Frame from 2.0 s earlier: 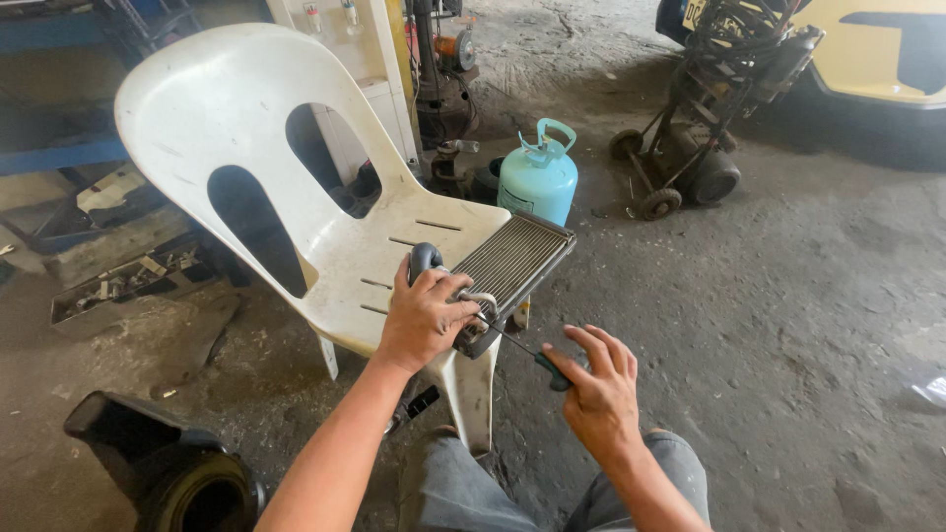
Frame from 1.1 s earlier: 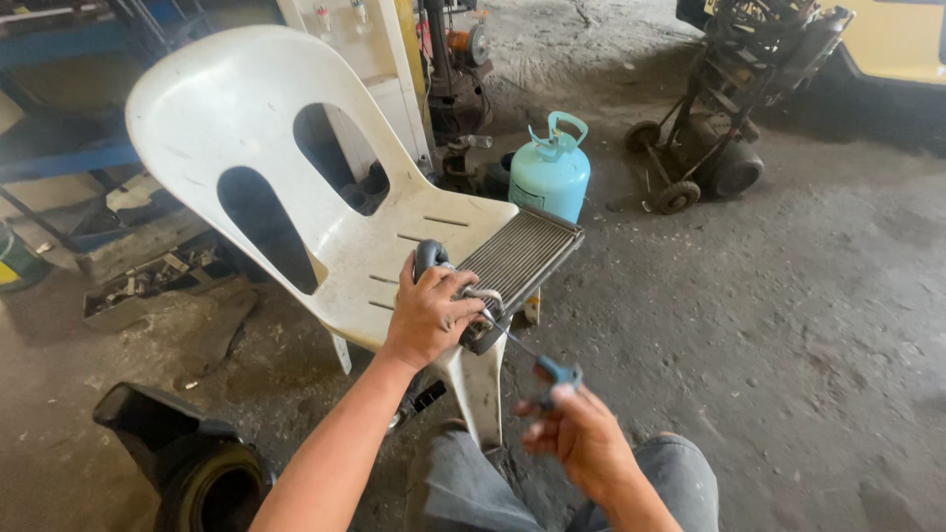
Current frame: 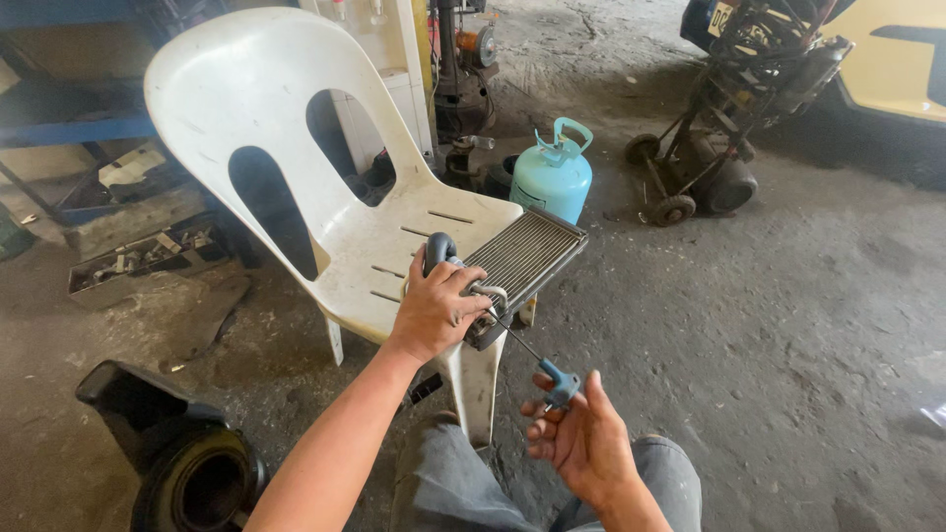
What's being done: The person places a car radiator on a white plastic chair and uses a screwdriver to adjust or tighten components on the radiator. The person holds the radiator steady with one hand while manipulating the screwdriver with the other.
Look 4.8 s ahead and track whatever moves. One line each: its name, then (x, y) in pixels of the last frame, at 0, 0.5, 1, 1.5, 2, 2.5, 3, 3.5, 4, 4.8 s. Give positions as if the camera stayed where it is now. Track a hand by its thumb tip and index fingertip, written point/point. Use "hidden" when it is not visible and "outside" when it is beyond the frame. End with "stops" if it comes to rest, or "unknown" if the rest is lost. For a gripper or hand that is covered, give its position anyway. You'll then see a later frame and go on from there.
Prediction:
blue T-handle screwdriver: (554, 375) (556, 375) (558, 386) (568, 369) (563, 381) (564, 369) (571, 354) (568, 356) (563, 376) (568, 368)
left hand: (482, 316)/(487, 308) (485, 319)/(487, 310) (487, 323)/(487, 312) (488, 320)/(487, 308) (492, 325)/(491, 308) (493, 322)/(494, 305) (496, 322)/(491, 306) (496, 326)/(489, 307) (497, 329)/(486, 283) (497, 327)/(481, 289)
right hand: (572, 389)/(558, 370) (574, 405)/(573, 379) (591, 399)/(594, 374) (591, 387)/(589, 357) (566, 385)/(576, 339) (575, 378)/(571, 333) (569, 386)/(557, 342) (563, 405)/(539, 363) (570, 382)/(556, 360) (567, 369)/(546, 368)

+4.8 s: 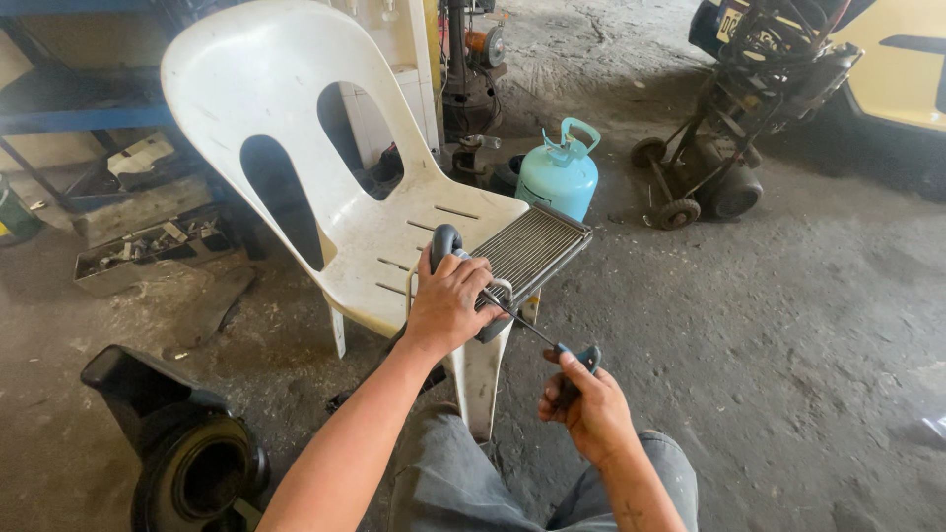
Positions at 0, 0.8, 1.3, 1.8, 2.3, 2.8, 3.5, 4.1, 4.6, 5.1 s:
blue T-handle screwdriver: (571, 358) (552, 366) (573, 354) (568, 356) (570, 357) (578, 348) (577, 352) (578, 353) stops
left hand: (502, 315)/(488, 278) (499, 317)/(495, 281) (502, 311)/(499, 295) stops
right hand: (570, 358)/(549, 358) (548, 379)/(536, 338) (583, 351)/(594, 307) (574, 376)/(578, 327) (582, 379)/(578, 337) (589, 358)/(570, 333) (586, 363)/(601, 313) (595, 349)/(586, 331) (568, 388)/(570, 355) (599, 369)/(618, 335)

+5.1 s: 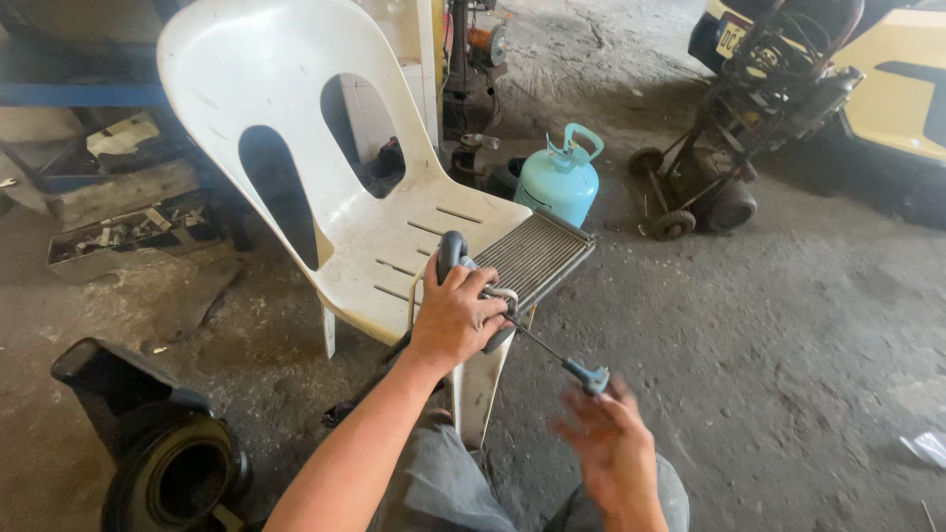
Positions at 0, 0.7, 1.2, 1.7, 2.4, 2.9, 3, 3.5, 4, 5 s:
right hand: (600, 384)/(620, 348) (591, 398)/(571, 372) (613, 384)/(601, 364) (604, 401)/(612, 366) (595, 394)/(598, 355) (583, 403)/(578, 366) (588, 401)/(578, 364) (581, 402)/(587, 360) (583, 403)/(587, 351) (594, 391)/(569, 371)

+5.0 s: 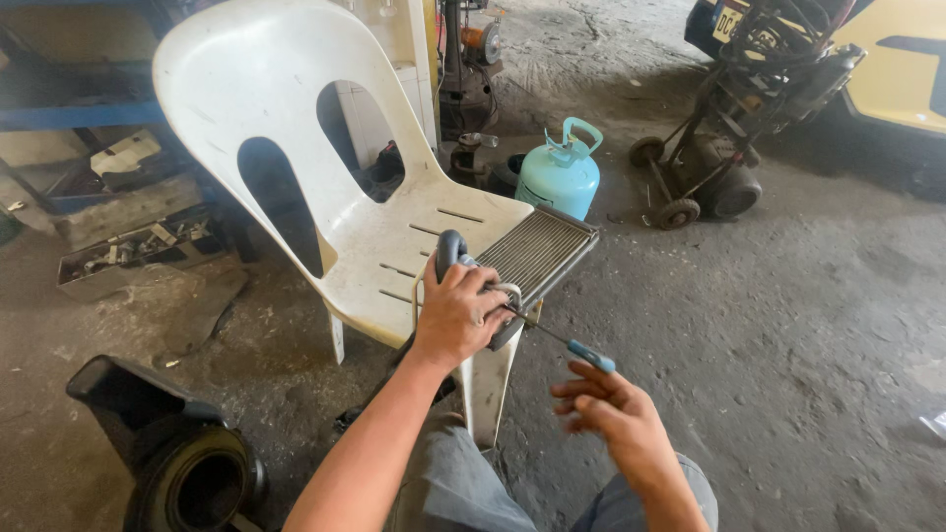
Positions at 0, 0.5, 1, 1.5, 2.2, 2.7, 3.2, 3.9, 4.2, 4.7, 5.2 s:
blue T-handle screwdriver: (584, 353) (588, 356) (582, 377) (587, 368) (579, 382) (567, 381) (569, 382) (578, 368) (587, 357) (573, 370) (577, 370)
left hand: (508, 317)/(504, 303) (505, 317)/(503, 303) (503, 316)/(499, 304) (504, 319)/(503, 306) (488, 306)/(501, 297) (497, 316)/(499, 286) (498, 316)/(500, 285) (500, 315)/(496, 284) (503, 312)/(494, 284) (495, 320)/(505, 303) (499, 312)/(504, 303)
right hand: (600, 388)/(574, 369) (601, 373)/(563, 356) (597, 384)/(597, 349) (590, 392)/(586, 356) (573, 398)/(569, 378) (561, 396)/(556, 377) (563, 398)/(557, 377) (574, 381)/(557, 369) (587, 367)/(565, 361) (587, 355)/(601, 312) (601, 372)/(611, 337)

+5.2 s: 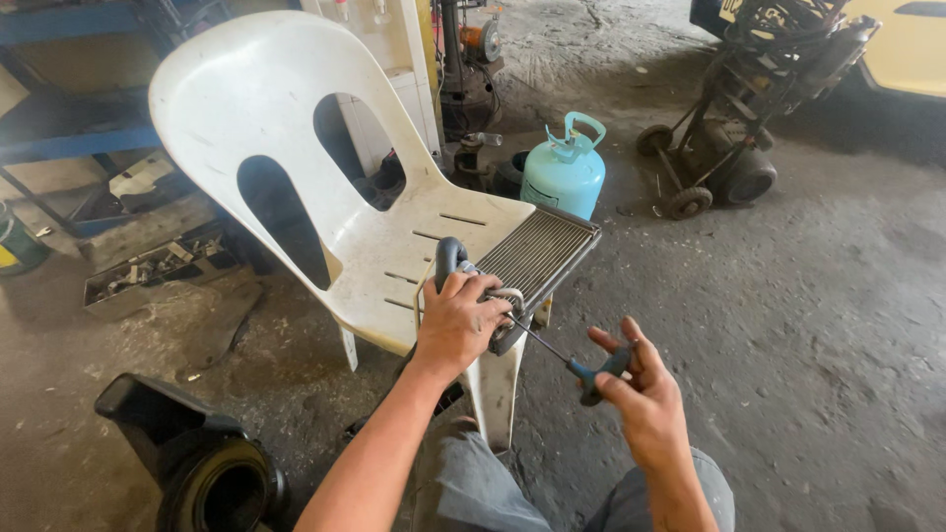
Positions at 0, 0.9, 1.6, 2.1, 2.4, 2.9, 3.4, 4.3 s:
left hand: (505, 318)/(510, 308) (494, 309)/(505, 304) (490, 312)/(505, 304) (490, 313)/(506, 304) (489, 312)/(504, 304) (490, 308)/(505, 301) (486, 312)/(506, 303) (497, 297)/(501, 297)
right hand: (612, 376)/(621, 339) (631, 356)/(647, 327) (587, 397)/(592, 351) (601, 384)/(610, 336) (605, 396)/(615, 353) (629, 377)/(625, 350) (605, 391)/(577, 378) (606, 373)/(624, 328)

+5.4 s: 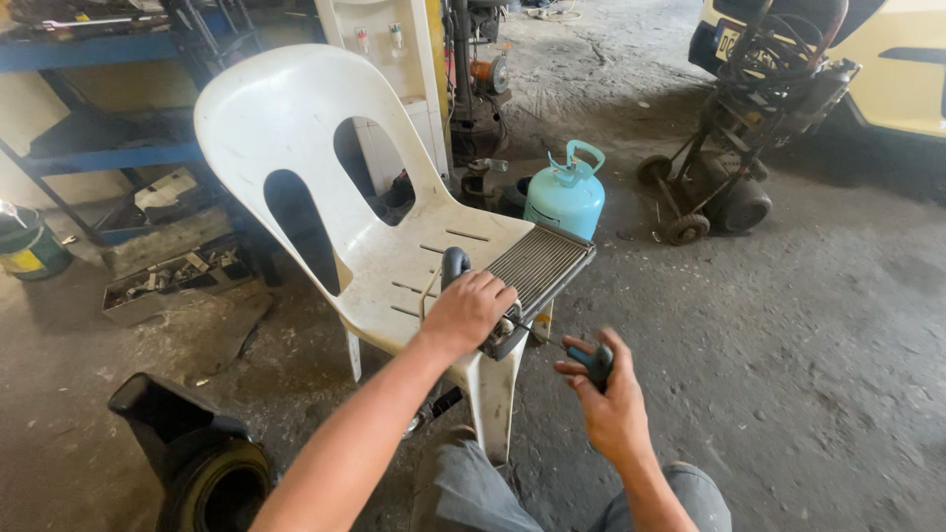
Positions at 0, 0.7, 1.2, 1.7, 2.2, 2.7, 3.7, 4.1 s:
blue T-handle screwdriver: (588, 361) (569, 351) (598, 371) stops
left hand: (498, 299)/(507, 295) (532, 317)/(541, 331) (535, 319)/(548, 331) (529, 318)/(539, 332) (529, 318)/(536, 331) stops
right hand: (581, 378)/(602, 331) (583, 369)/(590, 353) (582, 379)/(590, 361) (584, 384)/(576, 376) (576, 388)/(594, 367) (571, 387)/(575, 366) (573, 386)/(584, 365) (568, 384)/(576, 366)

